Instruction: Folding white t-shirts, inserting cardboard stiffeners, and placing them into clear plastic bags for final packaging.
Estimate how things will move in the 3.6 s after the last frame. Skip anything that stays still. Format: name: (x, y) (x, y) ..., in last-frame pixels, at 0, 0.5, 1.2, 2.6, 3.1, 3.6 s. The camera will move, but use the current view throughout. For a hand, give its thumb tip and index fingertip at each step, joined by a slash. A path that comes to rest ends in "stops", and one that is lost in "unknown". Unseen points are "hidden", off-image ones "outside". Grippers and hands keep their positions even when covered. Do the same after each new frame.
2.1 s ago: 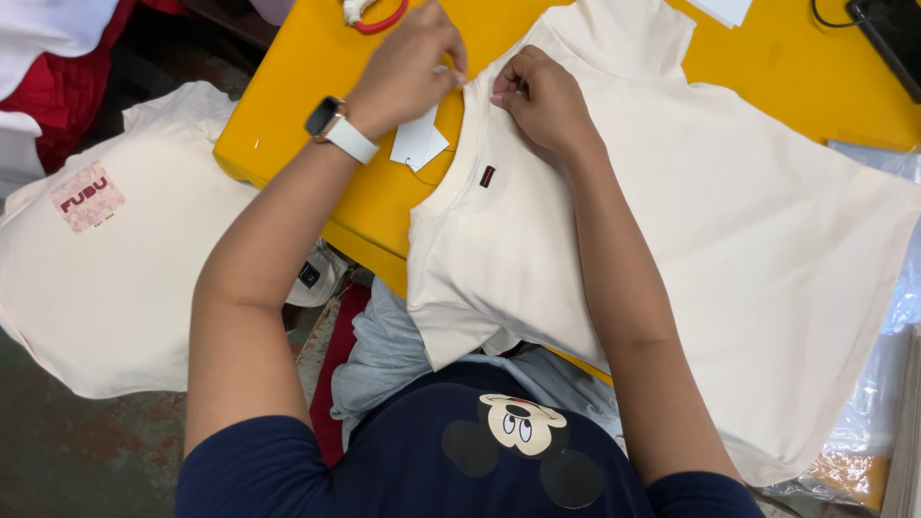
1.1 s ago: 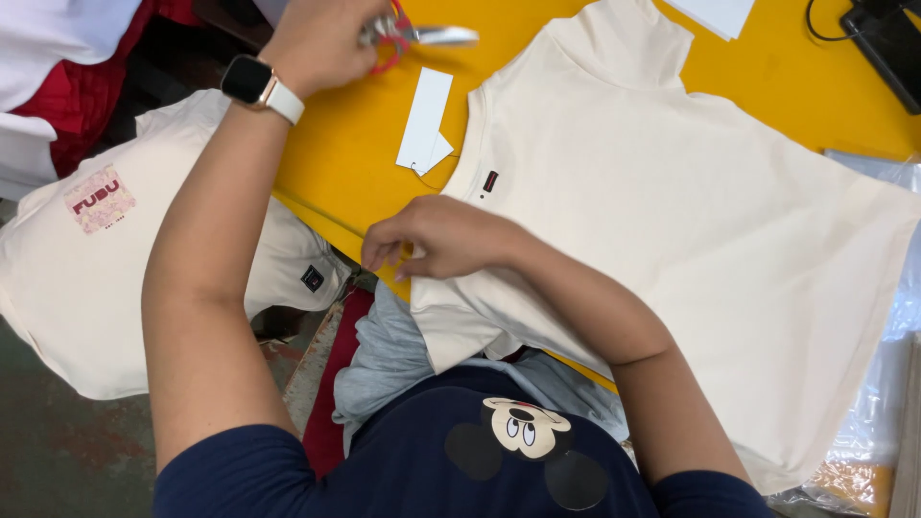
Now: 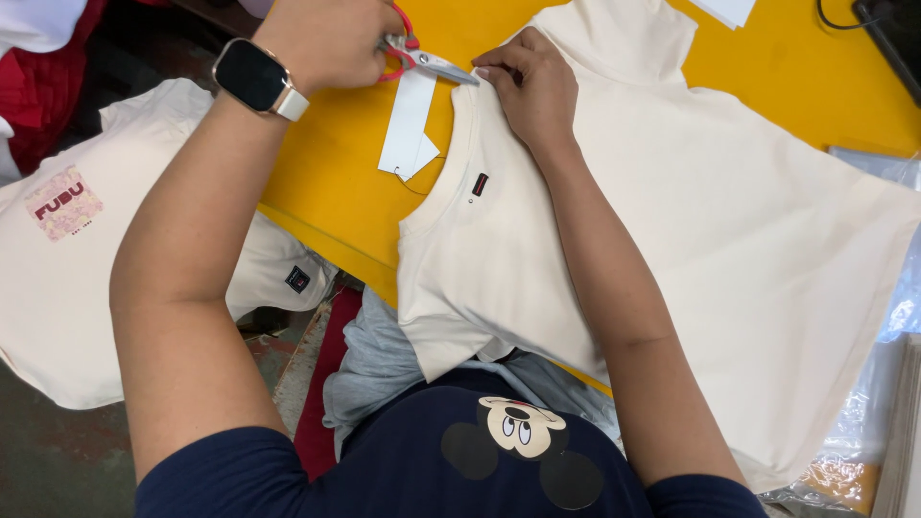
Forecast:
cream white t-shirt: (662, 248) (662, 256) (666, 261) (642, 264) (618, 256) (606, 248)
red-handled scissors: (417, 59) hidden hidden hidden outside outside
right hand: (485, 69)/(478, 60) (487, 69)/(476, 58) (497, 79)/(507, 78) (501, 275)/(485, 282) (547, 53)/(537, 43) (525, 12)/(521, 5)

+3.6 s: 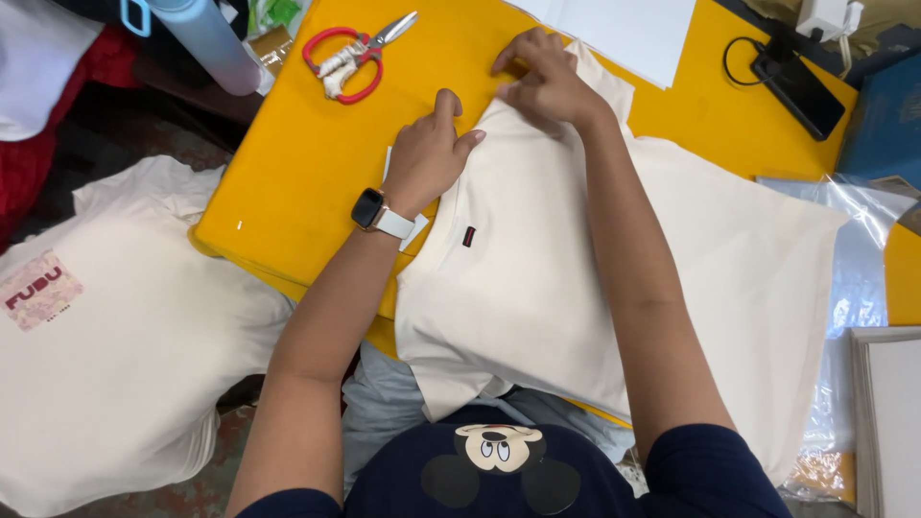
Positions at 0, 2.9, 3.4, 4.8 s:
cream white t-shirt: (597, 273) (688, 226) (688, 226) (641, 255)
grey cardboard sheet: hidden (720, 401) (578, 302) (523, 258)
right hand: (504, 78)/(500, 73) (760, 446)/(778, 422) (655, 302)/(683, 258) (509, 306)/(486, 252)

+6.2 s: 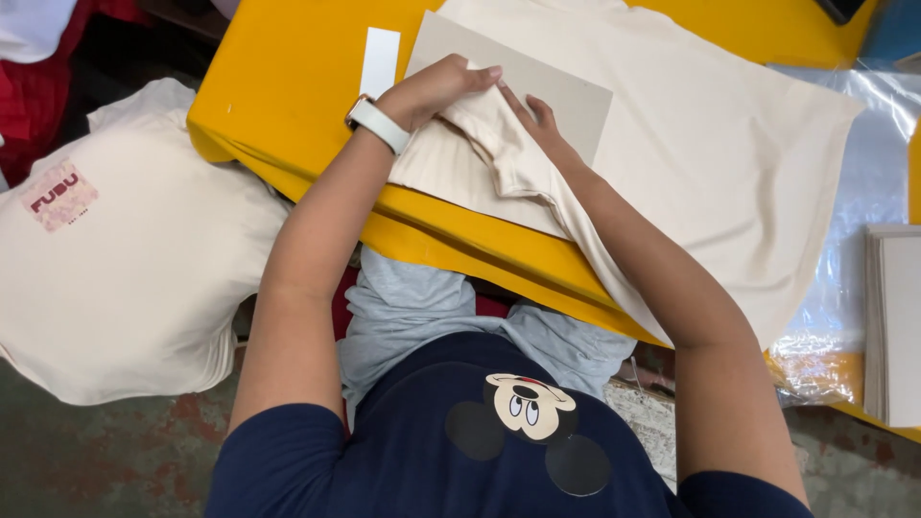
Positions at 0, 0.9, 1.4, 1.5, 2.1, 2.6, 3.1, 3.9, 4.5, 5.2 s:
cream white t-shirt: (633, 151) (610, 160) (593, 139) (591, 139) (614, 145) (629, 146) (639, 133) (621, 165) stops
grey cardboard sheet: (518, 115) (511, 78) (511, 78) (511, 78) (511, 78) (511, 78) (511, 78) hidden hidden hidden
left hand: (506, 69)/(492, 100) (501, 72)/(473, 82) (503, 70)/(478, 90) (502, 71)/(476, 92) (498, 82)/(473, 95) (498, 94)/(466, 105) (499, 107)/(489, 60) (455, 72)/(459, 70) (431, 17)/(412, 5) (503, 97)/(496, 33)
right hand: (488, 163)/(494, 95) (782, 342)/(765, 320) (827, 250)/(832, 260) (838, 247)/(843, 259) (549, 156)/(542, 141) (515, 162)/(519, 150) (519, 97)/(508, 96) (482, 145)/(492, 144) (465, 170)/(483, 173) (574, 148)/(535, 112)

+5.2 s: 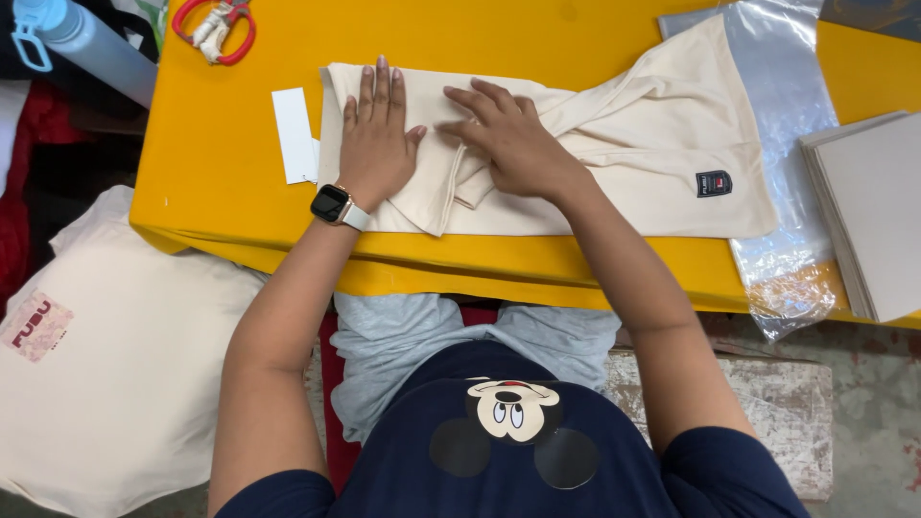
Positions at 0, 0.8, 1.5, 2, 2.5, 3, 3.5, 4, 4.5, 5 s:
cream white t-shirt: (561, 151) (541, 153) (531, 157) (540, 154) (538, 157) (547, 159) (544, 166) (529, 164) (518, 168) (518, 152)
red-handled scissors: (222, 17) (222, 17) (222, 17) (222, 17) (222, 17) (222, 17) (222, 17) (419, 64) (689, 128) (711, 137)
left hand: (421, 126)/(396, 71) (419, 123)/(399, 72) (417, 119)/(398, 68) (416, 120)/(402, 69) (409, 129)/(409, 112) (411, 104)/(383, 129) (347, 70)/(343, 51) unknown
right hand: (494, 156)/(447, 134) (782, 68)/(789, 56) (770, 85)/(779, 90) (769, 140)/(760, 139) (577, 174)/(560, 149) (500, 107)/(499, 76) (628, 118)/(628, 106) (751, 180)/(746, 161) (766, 160)/(755, 160) (758, 151)/(757, 155)

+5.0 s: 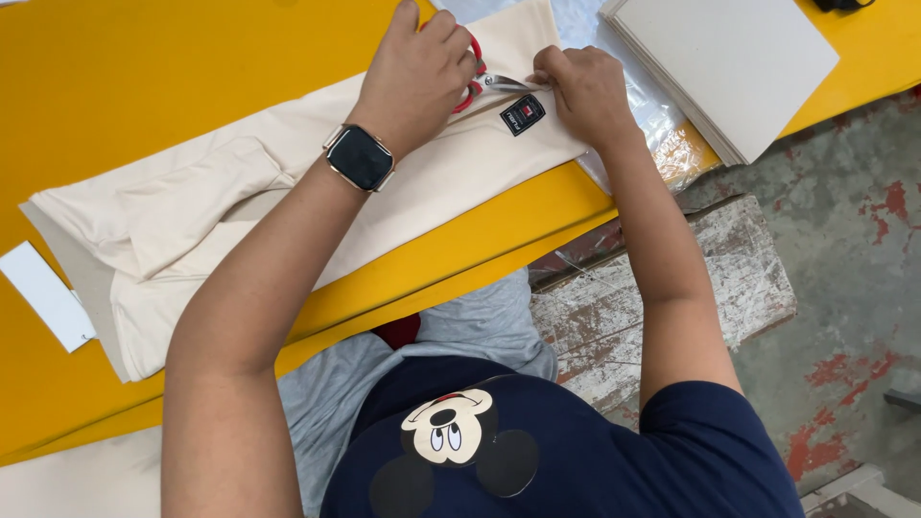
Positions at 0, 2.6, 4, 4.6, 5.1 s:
cream white t-shirt: (309, 187) (278, 228) (288, 211) (179, 245) (108, 257)
red-handled scissors: (479, 82) hidden hidden outside outside
right hand: (543, 65)/(544, 70) (151, 325)/(94, 277) (564, 82)/(574, 55) (148, 166)/(118, 124) (216, 132)/(205, 118)

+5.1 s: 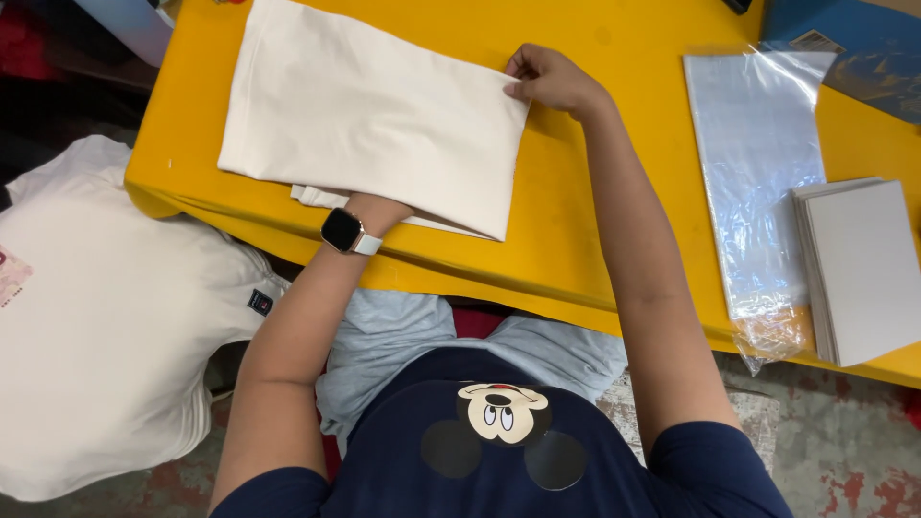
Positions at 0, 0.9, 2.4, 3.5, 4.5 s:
cream white t-shirt: (377, 122) (585, 187) (573, 172) (579, 169) (640, 78)
left hand: (437, 150)/(432, 108) (518, 115)/(511, 105) (549, 67)/(534, 47) (552, 69)/(545, 63) unknown
right hand: (511, 94)/(509, 80) (690, 165)/(680, 184) (687, 68)/(692, 65) (668, 116)/(675, 121) (700, 135)/(718, 130)

